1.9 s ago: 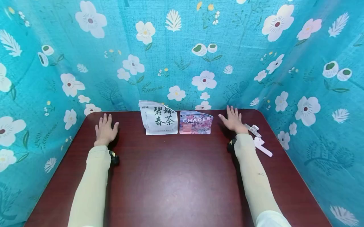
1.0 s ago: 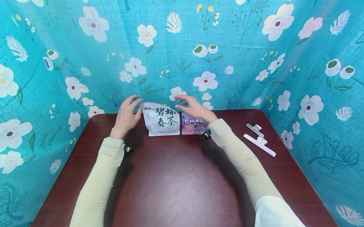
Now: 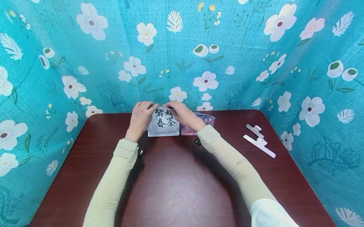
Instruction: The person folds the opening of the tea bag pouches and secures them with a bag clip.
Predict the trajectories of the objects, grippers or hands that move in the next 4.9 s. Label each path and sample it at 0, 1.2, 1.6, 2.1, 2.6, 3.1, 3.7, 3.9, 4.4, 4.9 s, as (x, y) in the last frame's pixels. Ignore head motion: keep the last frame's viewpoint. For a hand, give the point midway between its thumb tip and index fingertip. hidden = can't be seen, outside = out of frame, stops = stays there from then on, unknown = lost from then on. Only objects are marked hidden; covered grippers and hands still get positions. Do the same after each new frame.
white tea pouch with green Chinese characters: (162, 121) (162, 132) stops
left hand: (158, 106) (156, 115) (160, 120) (170, 121) (171, 121) (177, 121) stops
right hand: (169, 108) (170, 118) (172, 123) (172, 124) (178, 127) stops

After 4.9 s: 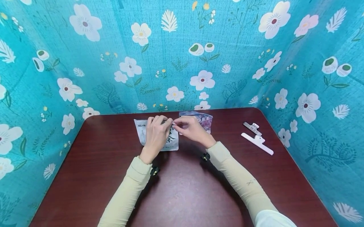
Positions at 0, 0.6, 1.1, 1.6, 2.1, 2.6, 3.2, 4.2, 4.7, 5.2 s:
left hand: (175, 122) (175, 122) (175, 121) (174, 122) (175, 122) (175, 122) (174, 122) (164, 120) (156, 119) (156, 120)

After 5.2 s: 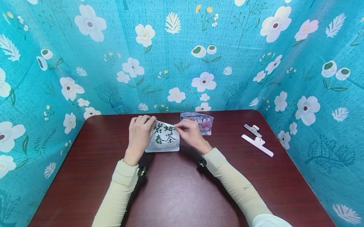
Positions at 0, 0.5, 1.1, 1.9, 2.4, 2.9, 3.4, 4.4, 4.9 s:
left hand: (159, 120) (159, 119) (160, 120) (162, 121) (163, 122) (162, 123) (163, 124) (166, 126) (166, 124)
right hand: (177, 127) (176, 131) (174, 132) (172, 133) (172, 129) (170, 129) (170, 130) (170, 129) (170, 127)

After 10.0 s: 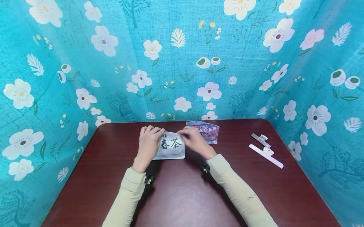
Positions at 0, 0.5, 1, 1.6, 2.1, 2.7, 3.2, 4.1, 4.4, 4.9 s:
right hand: (181, 135) (177, 134) (175, 133) (173, 133) (171, 132) (172, 134) (175, 134) (180, 136) stops

